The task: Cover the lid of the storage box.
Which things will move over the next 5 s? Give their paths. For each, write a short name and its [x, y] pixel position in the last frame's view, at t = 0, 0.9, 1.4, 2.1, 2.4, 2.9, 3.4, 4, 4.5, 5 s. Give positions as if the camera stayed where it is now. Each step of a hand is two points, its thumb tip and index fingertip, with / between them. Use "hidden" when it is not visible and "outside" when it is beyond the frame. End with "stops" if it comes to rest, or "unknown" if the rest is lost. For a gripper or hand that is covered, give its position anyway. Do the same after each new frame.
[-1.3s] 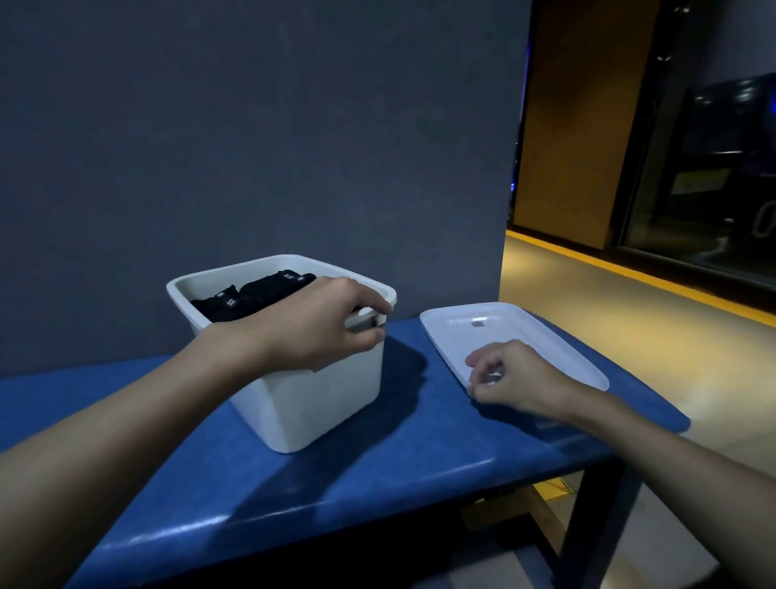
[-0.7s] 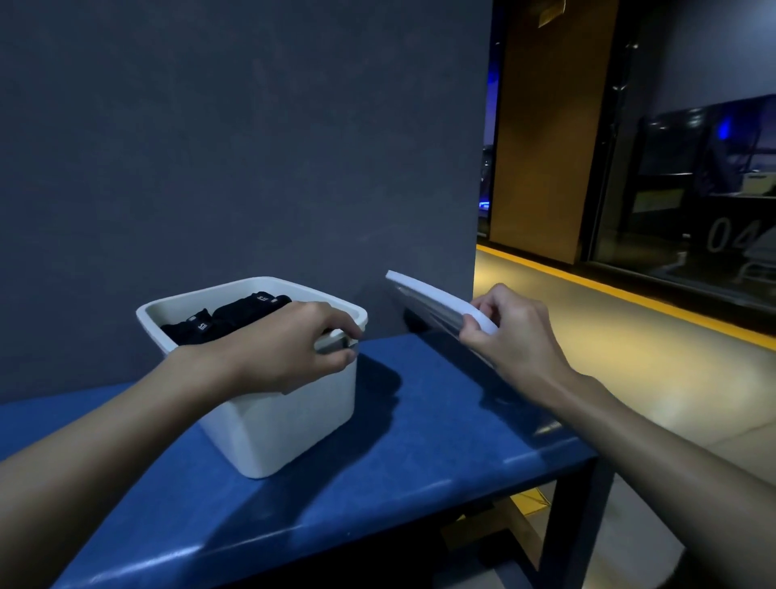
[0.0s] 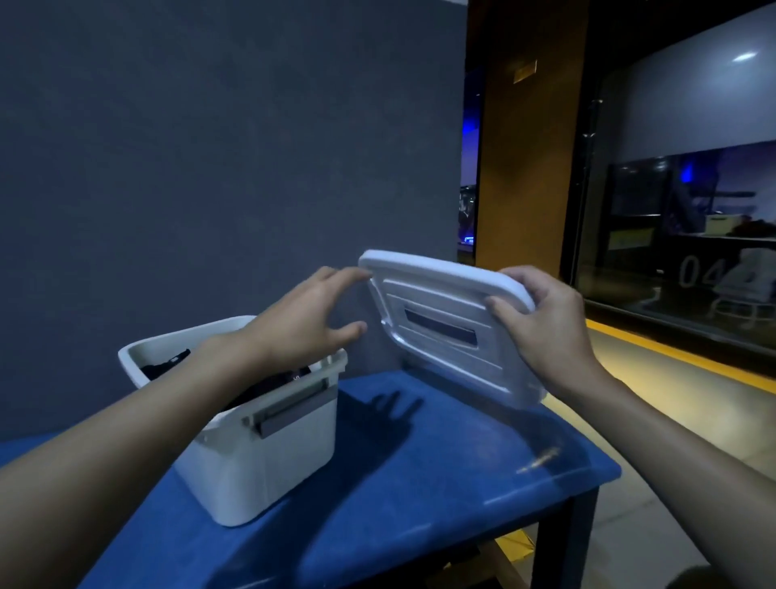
white plastic lid with grey handle: [446, 328] [241, 283] [233, 347] [238, 367] [242, 366] [237, 364] [232, 366] [229, 366] [224, 368] [207, 365]
white plastic storage box: [242, 423] [242, 423] [242, 423] [242, 423] [242, 423] [242, 423] [242, 423] [242, 423] [228, 443] [190, 436]
left hand: [365, 325]/[372, 272] [183, 254]/[169, 206] [195, 308]/[200, 289] [218, 335]/[209, 332] [216, 338]/[214, 331] [237, 360]/[248, 344] [234, 363]/[250, 343] [236, 361]/[252, 341] [235, 359]/[247, 344] [159, 338]/[173, 349]
right hand: [490, 296]/[487, 278] [338, 255]/[342, 226] [305, 330]/[310, 314] [309, 348]/[301, 351] [307, 346]/[298, 352] [309, 354]/[300, 359] [300, 426]/[289, 364] [304, 362]/[294, 367] [259, 381]/[259, 380] [221, 386]/[236, 363]

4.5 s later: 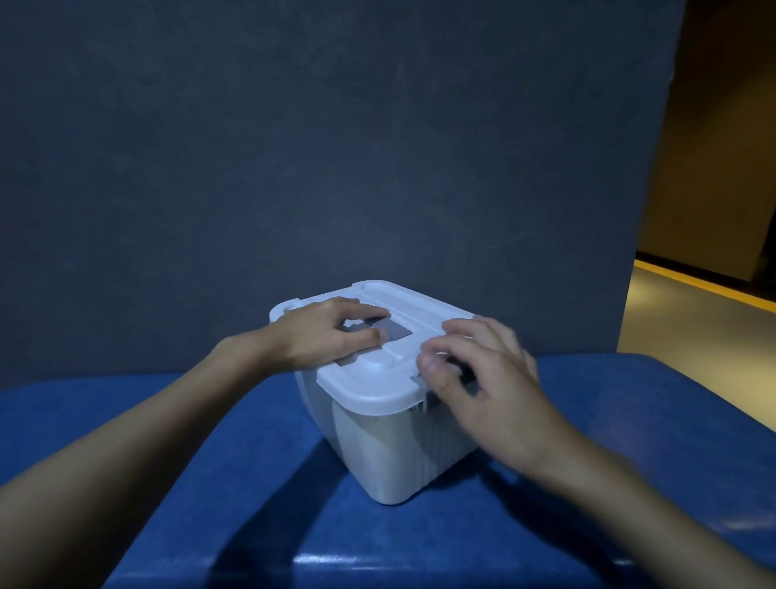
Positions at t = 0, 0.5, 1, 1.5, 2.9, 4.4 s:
white plastic lid with grey handle: [378, 340] [362, 334] [372, 319] [372, 317] [273, 326] [284, 314]
white plastic storage box: [386, 423] [352, 408] [371, 385] [371, 383] [267, 388] [278, 370]
left hand: [388, 330]/[393, 314] [317, 301]/[327, 313] [290, 320]/[285, 338] [285, 329]/[294, 332] [215, 317]/[233, 302] [263, 313]/[277, 297]
right hand: [426, 364]/[413, 357] [390, 366]/[390, 336] [427, 369]/[408, 331] [397, 361]/[401, 313] [286, 346]/[313, 316] [271, 319]/[287, 298]

